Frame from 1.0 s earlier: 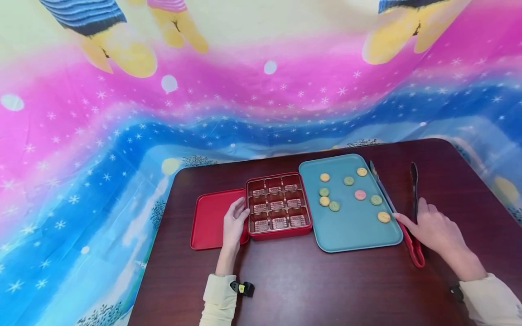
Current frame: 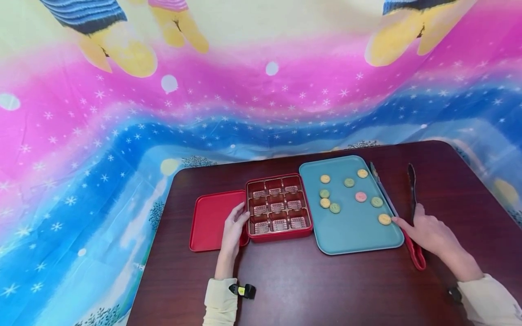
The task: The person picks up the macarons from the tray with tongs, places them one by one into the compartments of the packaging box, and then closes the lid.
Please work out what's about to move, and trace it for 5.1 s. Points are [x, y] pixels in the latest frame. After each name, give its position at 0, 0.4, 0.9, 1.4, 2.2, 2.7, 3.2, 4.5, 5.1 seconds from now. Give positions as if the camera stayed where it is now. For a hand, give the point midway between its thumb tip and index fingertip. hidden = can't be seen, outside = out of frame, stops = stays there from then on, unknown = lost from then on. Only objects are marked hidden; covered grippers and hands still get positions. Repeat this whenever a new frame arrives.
metal tongs with red handle: [404, 214] [404, 213] [410, 201] [406, 201] [391, 197] [384, 200] [375, 199] [370, 203] [370, 203]
right hand: [413, 213] [413, 216] [426, 217] [419, 218] [407, 213] [398, 213] [391, 214] [383, 218] [383, 217]

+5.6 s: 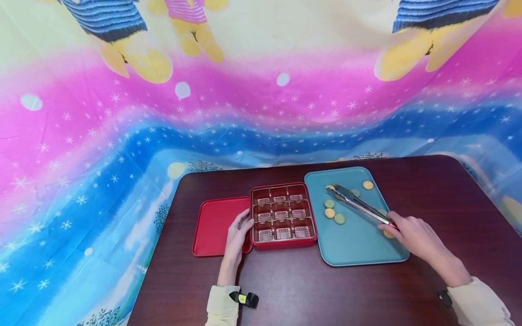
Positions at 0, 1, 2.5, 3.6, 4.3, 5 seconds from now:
metal tongs with red handle: [375, 214] [376, 214] [371, 209] [371, 208] [371, 207] [367, 204]
yellow macaron: [329, 188] [328, 185] [328, 184] [328, 183] [326, 180] [321, 177]
right hand: [388, 229] [390, 230] [382, 223] [383, 222] [383, 221] [380, 218]

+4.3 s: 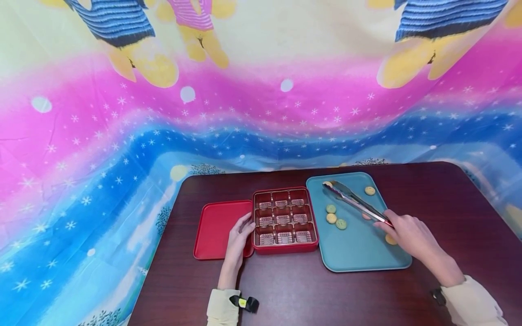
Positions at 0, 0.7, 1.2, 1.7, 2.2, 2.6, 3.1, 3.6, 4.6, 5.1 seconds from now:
metal tongs with red handle: [373, 212] [369, 209] [365, 209] [359, 211] [350, 214] [347, 217] [349, 216] [359, 213] [384, 215] [389, 217]
yellow macaron: [328, 185] [323, 181] [319, 180] [312, 183] [303, 189] [300, 203] stops
right hand: [385, 226] [382, 223] [379, 223] [369, 223] [362, 228] [363, 230] [361, 227] [372, 227] [400, 230] [404, 235]

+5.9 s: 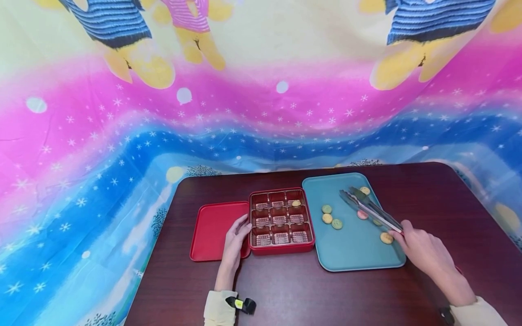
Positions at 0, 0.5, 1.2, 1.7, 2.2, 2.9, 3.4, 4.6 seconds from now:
metal tongs with red handle: [387, 219] [387, 220] [387, 221] [387, 222] [387, 222] [377, 221] [365, 221] [340, 224]
right hand: [402, 237] [401, 238] [401, 236] [399, 237] [400, 236] [386, 233] [376, 232] [354, 237]

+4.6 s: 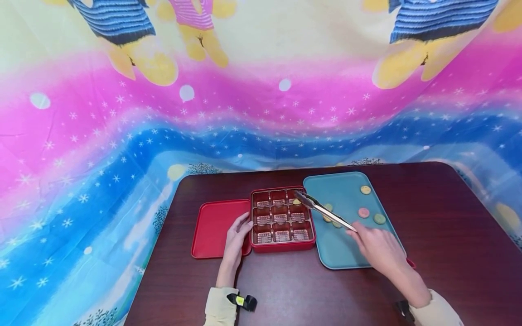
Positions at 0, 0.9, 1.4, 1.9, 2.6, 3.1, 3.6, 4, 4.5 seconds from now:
metal tongs with red handle: [342, 222] [331, 229] [332, 221] [356, 219] [376, 217] [391, 217] [395, 220] stops
right hand: [355, 235] [345, 242] [347, 238] [366, 232] [390, 236] [403, 235] [409, 234] stops

